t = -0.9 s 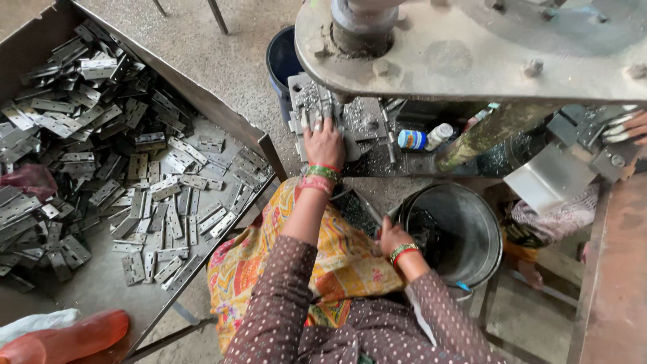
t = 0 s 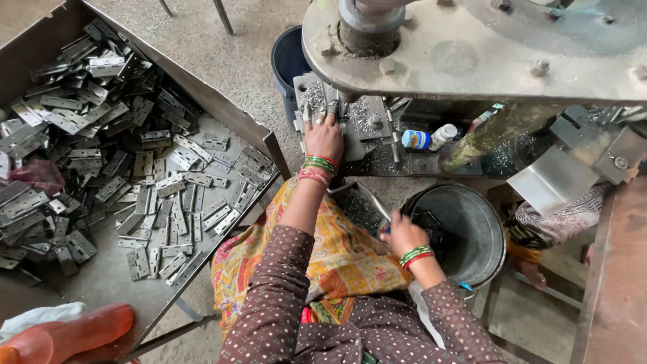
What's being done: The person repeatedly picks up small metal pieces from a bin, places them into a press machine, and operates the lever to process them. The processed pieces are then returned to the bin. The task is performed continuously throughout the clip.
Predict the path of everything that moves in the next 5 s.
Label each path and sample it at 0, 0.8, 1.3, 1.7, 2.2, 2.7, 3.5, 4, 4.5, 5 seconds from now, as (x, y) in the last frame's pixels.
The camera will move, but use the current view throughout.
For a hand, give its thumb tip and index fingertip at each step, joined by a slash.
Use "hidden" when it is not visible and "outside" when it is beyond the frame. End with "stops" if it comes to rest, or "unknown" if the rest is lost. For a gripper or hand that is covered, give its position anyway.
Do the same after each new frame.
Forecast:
steel press lever handle: (379, 206) (376, 194) (377, 193) (378, 197) (381, 204) (376, 210) (392, 202) (393, 187) (395, 188) (382, 190)
small steel hinge: (331, 103) (335, 123) (340, 143) (336, 121) (335, 113) (338, 113) (337, 102) stops
small steel hinge: hidden hidden hidden hidden hidden hidden hidden hidden (165, 223) (275, 173)
left hand: (336, 130)/(335, 130) (341, 144)/(338, 137) (349, 168)/(339, 151) (342, 145)/(339, 143) (341, 140)/(339, 132) (343, 145)/(340, 144) (307, 159)/(306, 145) (161, 202)/(146, 191) (169, 223)/(167, 215) (259, 192)/(263, 177)
right hand: (383, 236)/(396, 217) (384, 212)/(395, 203) (385, 213)/(394, 205) (386, 219)/(396, 210) (385, 228)/(398, 211) (376, 245)/(392, 210) (393, 229)/(404, 204) (407, 207)/(413, 192) (407, 205)/(415, 194) (393, 207)/(400, 200)

